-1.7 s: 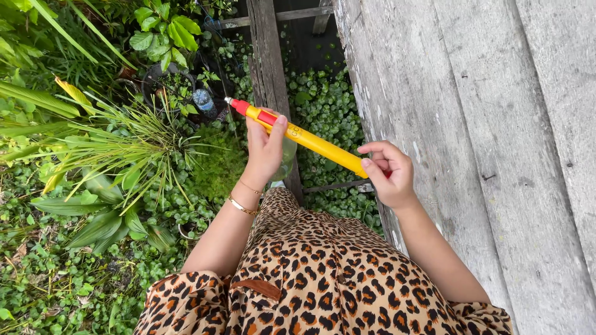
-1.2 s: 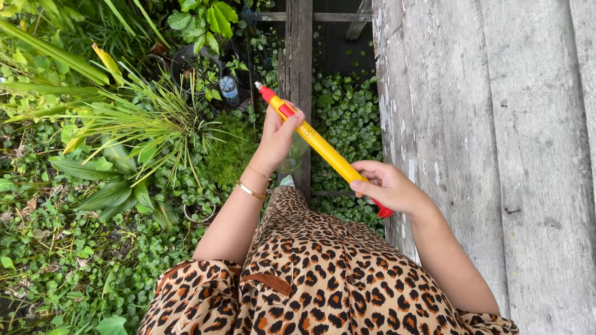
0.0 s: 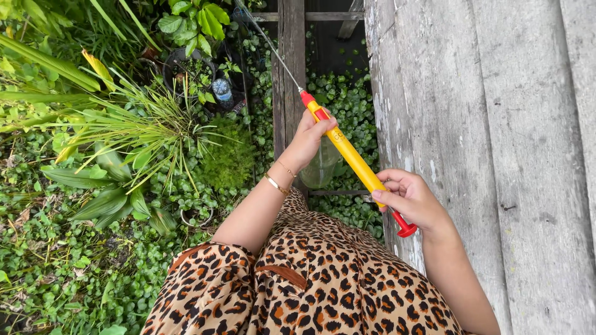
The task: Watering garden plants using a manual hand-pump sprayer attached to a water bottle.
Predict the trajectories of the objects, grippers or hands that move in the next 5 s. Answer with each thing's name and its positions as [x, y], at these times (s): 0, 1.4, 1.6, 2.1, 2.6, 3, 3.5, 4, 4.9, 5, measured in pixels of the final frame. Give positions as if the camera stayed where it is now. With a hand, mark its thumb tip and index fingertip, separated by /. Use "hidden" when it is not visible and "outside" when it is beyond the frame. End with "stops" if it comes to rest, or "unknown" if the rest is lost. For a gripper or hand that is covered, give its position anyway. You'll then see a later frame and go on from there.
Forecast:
yellow and red pump sprayer with green bottle: [340, 141] [353, 144] [352, 141] [344, 139] [331, 146] [304, 151] [277, 165] [265, 174] [249, 143] [247, 137]
left hand: [333, 120]/[328, 113] [346, 119]/[342, 111] [344, 118]/[341, 110] [336, 116]/[332, 108] [321, 126]/[318, 119] [291, 131]/[287, 125] [260, 147]/[257, 141] [247, 159]/[244, 153] [231, 128]/[227, 124] [230, 122]/[225, 117]
right hand: [375, 195]/[370, 185] [378, 198]/[379, 189] [378, 197]/[379, 187] [373, 194]/[372, 185] [363, 195]/[364, 188] [344, 195]/[343, 187] [322, 201]/[323, 193] [314, 203]/[312, 194] [304, 174]/[301, 165] [302, 168]/[300, 159]

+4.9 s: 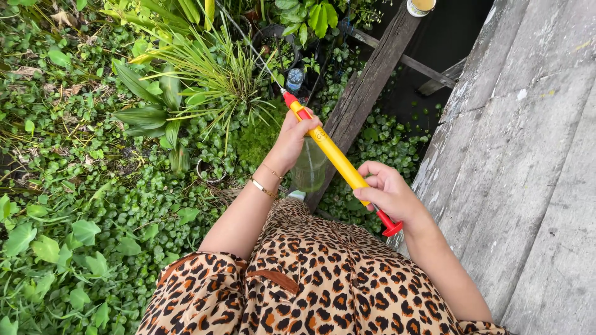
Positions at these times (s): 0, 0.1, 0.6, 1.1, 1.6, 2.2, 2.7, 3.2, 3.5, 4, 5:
yellow and red pump sprayer with green bottle: [323, 140] [325, 134] [355, 117] [391, 120] [391, 102] [372, 82] [374, 69] [366, 72] [371, 76] [369, 96] [348, 133]
left hand: [315, 119]/[312, 114] [317, 114]/[314, 107] [349, 93]/[345, 86] [392, 99]/[390, 91] [392, 74]/[390, 67] [372, 56]/[370, 48] [375, 46]/[373, 39] [364, 47]/[362, 38] [370, 51]/[367, 42] [367, 71]/[366, 66] [347, 110]/[345, 102]
right hand: [356, 193]/[357, 184] [357, 186]/[359, 178] [380, 171]/[381, 162] [398, 177]/[399, 166] [394, 162]/[396, 151] [378, 143]/[378, 130] [380, 131]/[382, 122] [372, 132]/[372, 118] [379, 136]/[379, 123] [378, 153]/[379, 144] [357, 193]/[358, 181]

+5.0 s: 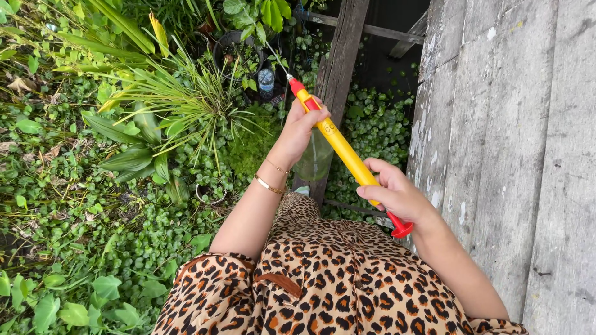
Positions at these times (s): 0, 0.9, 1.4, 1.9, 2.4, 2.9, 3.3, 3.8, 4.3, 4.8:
yellow and red pump sprayer with green bottle: [332, 133] [365, 152] [368, 153] [365, 158] [374, 159] [364, 157] [366, 161] [370, 146] [347, 146] [329, 132]
left hand: [324, 110]/[320, 102] [358, 128]/[353, 118] [360, 128]/[357, 117] [357, 132]/[353, 121] [366, 135]/[364, 124] [355, 132]/[351, 121] [356, 132]/[349, 120] [357, 123]/[345, 113] [328, 127]/[317, 120] [308, 117]/[299, 111]
right hand: [358, 191]/[355, 178] [387, 215]/[384, 197] [387, 217]/[383, 196] [387, 221]/[384, 205] [392, 222]/[389, 205] [386, 219]/[381, 201] [399, 226]/[388, 198] [452, 186]/[446, 184] [437, 172]/[431, 170] [434, 148]/[428, 149]

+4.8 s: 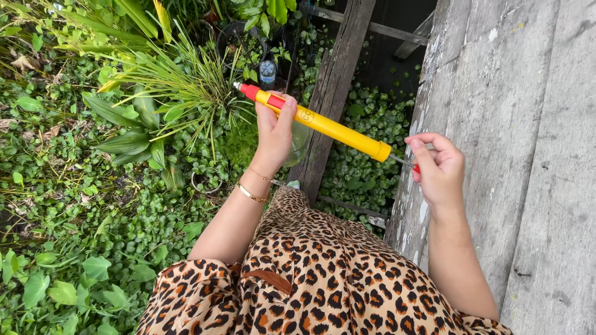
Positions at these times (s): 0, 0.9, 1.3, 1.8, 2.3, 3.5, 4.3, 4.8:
yellow and red pump sprayer with green bottle: [311, 119] [223, 69] [193, 72] [178, 63] [168, 60] [220, 58] [191, 86] [168, 104]
left hand: [292, 102]/[283, 96] [195, 58]/[190, 56] [163, 69]/[157, 69] [151, 71]/[143, 73] [139, 75]/[135, 78] [195, 53]/[187, 54] [166, 92]/[155, 95] [141, 119]/[137, 122]
right hand: [414, 140]/[409, 141] [311, 61]/[309, 58] [258, 47]/[255, 44] [232, 15]/[229, 13] outside [318, 27]/[315, 26] [245, 39]/[240, 39] [223, 34]/[222, 36]

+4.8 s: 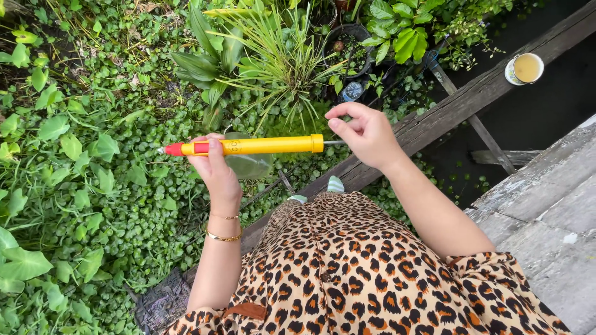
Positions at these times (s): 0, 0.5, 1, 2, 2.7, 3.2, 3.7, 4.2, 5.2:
yellow and red pump sprayer with green bottle: [242, 146] [269, 130] [319, 138] [277, 146] [261, 147] [300, 138] [312, 144] [300, 143] [316, 152]
left hand: [212, 141]/[207, 138] [243, 115]/[237, 110] [303, 116]/[296, 110] [256, 130]/[246, 124] [238, 135]/[232, 130] [282, 119]/[272, 112] [298, 125]/[289, 115] [286, 124]/[280, 115] [300, 127]/[294, 119]
right hand: [331, 123]/[330, 120] [378, 138]/[374, 134] [421, 189]/[418, 182] [346, 157]/[343, 154] [339, 147]/[337, 141] [375, 163]/[373, 156] [398, 190]/[398, 185] [403, 200]/[403, 195] [386, 193]/[385, 184]

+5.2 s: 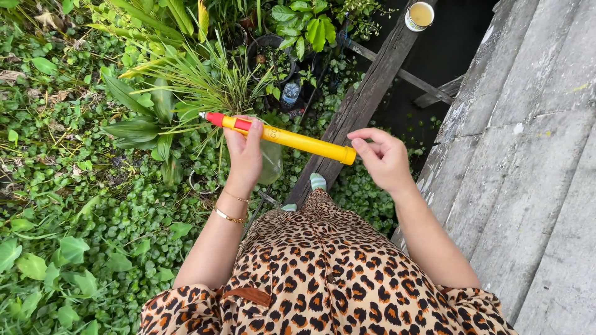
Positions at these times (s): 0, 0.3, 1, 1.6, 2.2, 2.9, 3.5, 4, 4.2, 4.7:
yellow and red pump sprayer with green bottle: [281, 137] [269, 129] [268, 128] [265, 126] [274, 126] [268, 125] [269, 128] [256, 123] [265, 128] [289, 136]
left hand: [257, 122]/[249, 118] [244, 115]/[239, 111] [242, 113]/[235, 111] [239, 112]/[234, 109] [252, 112]/[245, 110] [244, 110]/[239, 107] [244, 113]/[239, 112] [229, 108]/[223, 104] [240, 112]/[235, 109] [272, 117]/[263, 111]
right hand: [356, 142]/[352, 136] [385, 133]/[380, 128] [374, 132]/[370, 129] [375, 128]/[371, 126] [358, 132]/[354, 128] [353, 134]/[350, 133] [345, 134]/[344, 130] [369, 134]/[365, 133] [350, 136]/[348, 132] [352, 162]/[343, 160]

